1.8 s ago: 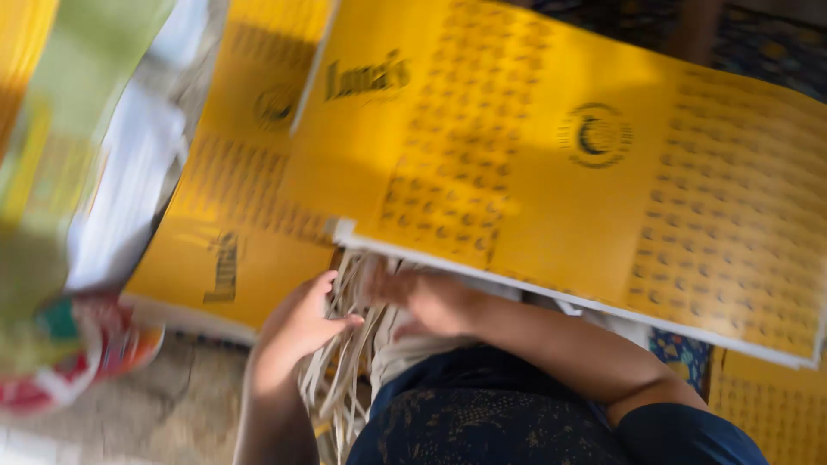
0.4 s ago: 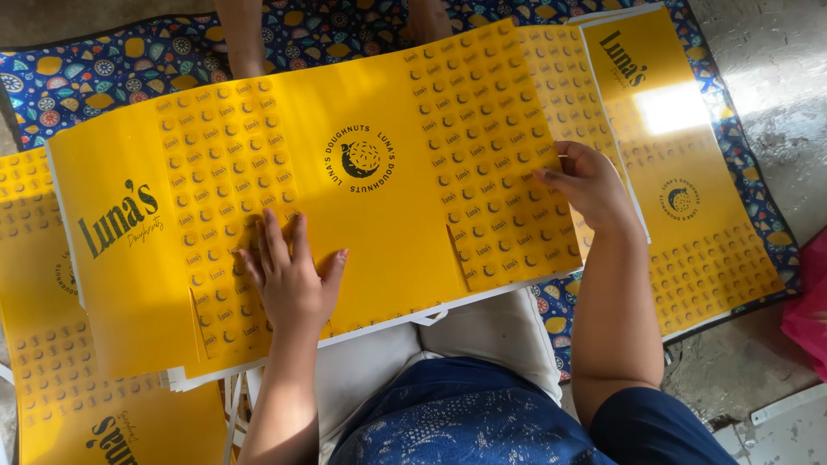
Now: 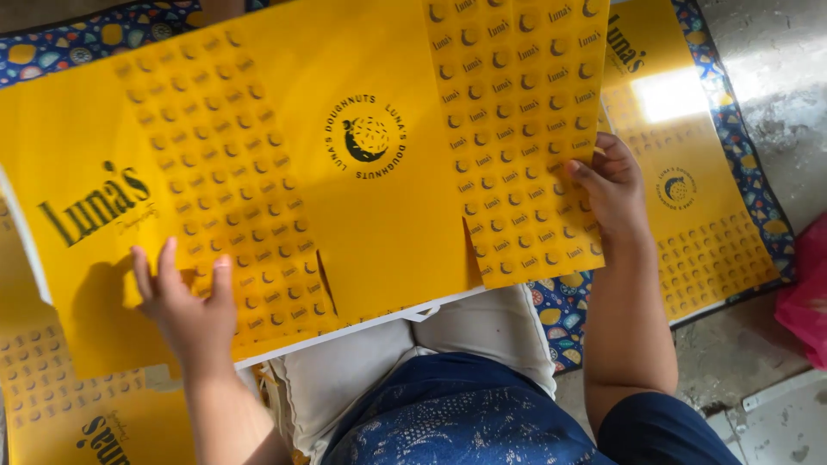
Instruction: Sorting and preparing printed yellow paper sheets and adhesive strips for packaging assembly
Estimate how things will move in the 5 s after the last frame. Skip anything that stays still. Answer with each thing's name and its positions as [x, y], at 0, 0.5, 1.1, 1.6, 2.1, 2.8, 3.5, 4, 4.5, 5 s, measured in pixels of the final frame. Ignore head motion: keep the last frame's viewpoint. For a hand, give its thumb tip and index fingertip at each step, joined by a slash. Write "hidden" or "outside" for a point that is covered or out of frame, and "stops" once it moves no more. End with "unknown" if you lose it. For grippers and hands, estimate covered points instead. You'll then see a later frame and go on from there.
trimmed yellow Luna's printed sheets: [310, 168] [317, 179] [317, 178] [317, 178] [317, 178] [317, 178] [317, 178] [328, 177] [317, 180] [314, 184]
left hand: [226, 261]/[179, 240] [382, 239]/[348, 194] [379, 240]/[346, 193] [379, 240]/[346, 194] [382, 240]/[347, 195] [388, 242]/[350, 196] [388, 245]/[328, 195] [99, 286]/[69, 289] [92, 318]/[51, 305] [70, 344]/[11, 313]
right hand: [568, 163]/[578, 138] [494, 195]/[518, 142] [423, 383]/[413, 357] [467, 263]/[460, 248] [466, 266]/[464, 265] [543, 100]/[560, 65] [453, 87]/[455, 44] [567, 156]/[583, 139] [550, 166]/[579, 141] [571, 175]/[596, 158]

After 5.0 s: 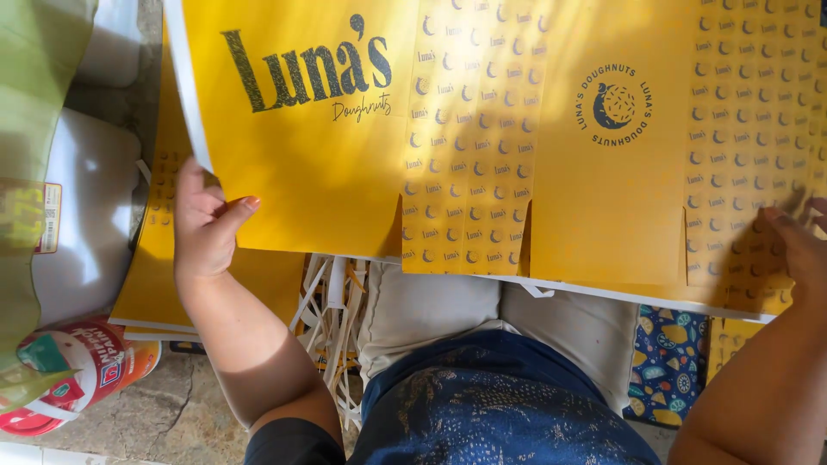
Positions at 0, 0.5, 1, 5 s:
trimmed yellow Luna's printed sheets: [530, 123] [511, 128] [508, 148] [533, 122]
left hand: [256, 199]/[224, 154] [241, 214]/[208, 174] [249, 217]/[233, 188] [261, 164]/[234, 136]
right hand: [771, 208]/[809, 198] [774, 195]/outside [733, 169]/[805, 149] unknown

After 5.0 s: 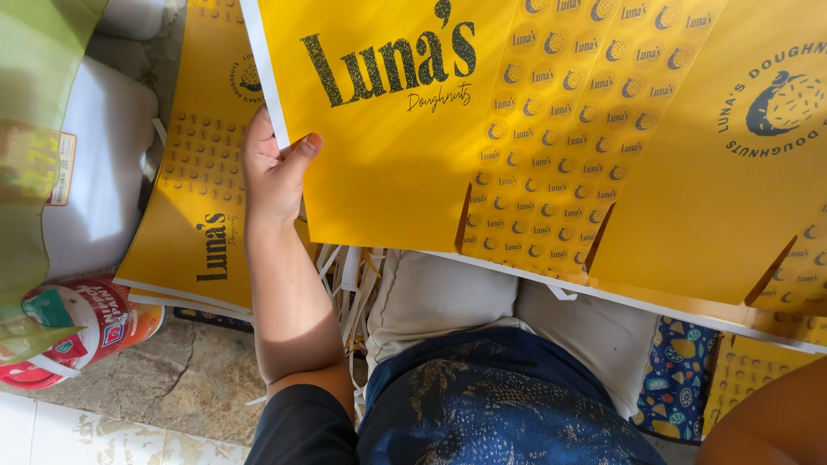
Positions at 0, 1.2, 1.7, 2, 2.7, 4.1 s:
left hand: [318, 130]/[298, 98] [457, 229]/[449, 173] [396, 225]/[342, 159] [350, 208]/[301, 167] [339, 202]/[282, 179] [379, 136]/[335, 80]

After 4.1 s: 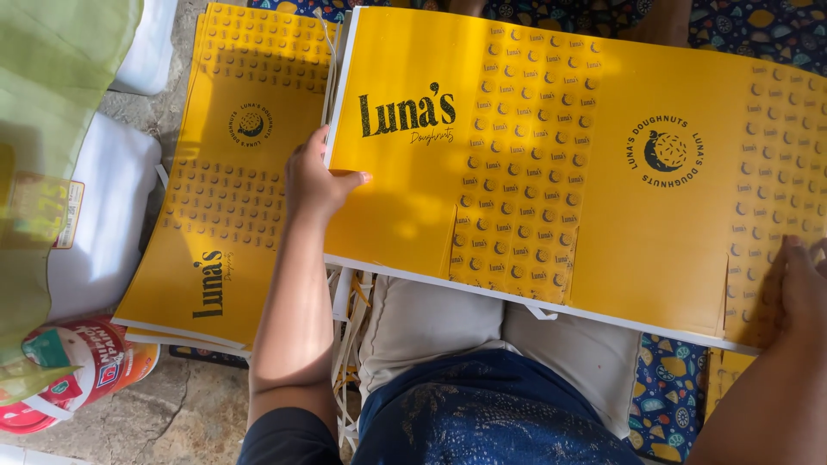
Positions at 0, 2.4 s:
trimmed yellow Luna's printed sheets: [581, 161] [600, 144]
left hand: [367, 176]/[326, 128] [314, 187]/[305, 163]
right hand: [793, 239]/[809, 250] outside

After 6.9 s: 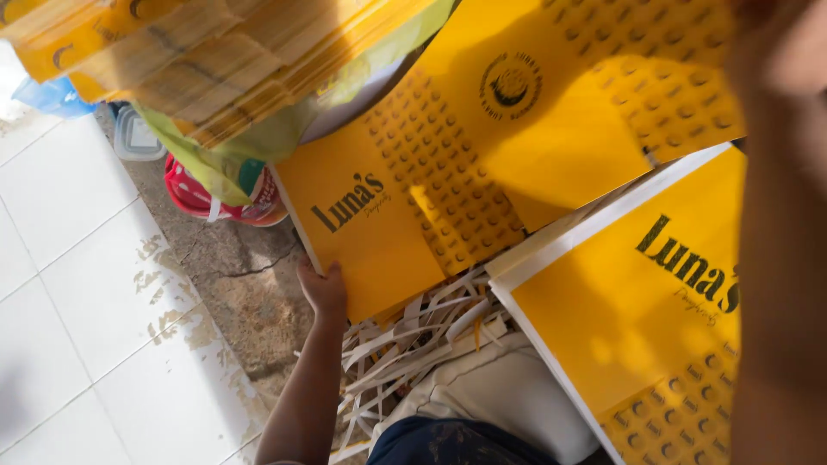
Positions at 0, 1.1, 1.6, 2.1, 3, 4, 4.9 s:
trimmed yellow Luna's printed sheets: [481, 149] [466, 147] [462, 147] [503, 158] stops
white-edged yellow Luna's printed sheets: [659, 323] [659, 323] [659, 323] [659, 323] [659, 323] outside outside
left hand: [334, 262]/[314, 255] [353, 262]/[332, 261] [359, 268]/[325, 253] [445, 220]/[404, 179] [685, 242]/[655, 179] [711, 164]/[702, 128] [753, 121]/[751, 113]

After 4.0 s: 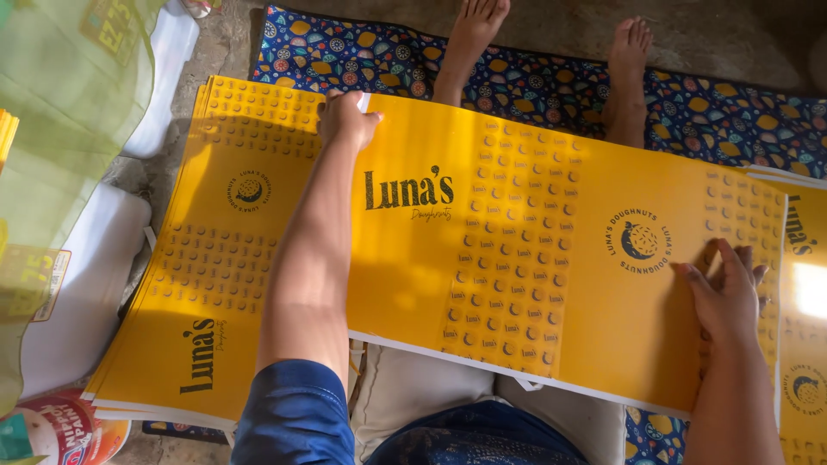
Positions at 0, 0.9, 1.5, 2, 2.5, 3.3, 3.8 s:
white-edged yellow Luna's printed sheets: [562, 245] [558, 238] [585, 244] [607, 251] [635, 264] [593, 307] [596, 310]
left hand: [381, 113]/[357, 94] [357, 77]/[355, 72] [339, 71]/[326, 66] [340, 140]/[338, 128] [326, 135]/[369, 138] [393, 206]/[393, 135] [342, 165]/[349, 113]
right hand: [680, 266]/[710, 244] [629, 233]/[645, 199] [572, 115]/[568, 117] [566, 129]/[565, 121] [514, 160]/[533, 121] [390, 169]/[411, 145] [400, 160]/[408, 178]

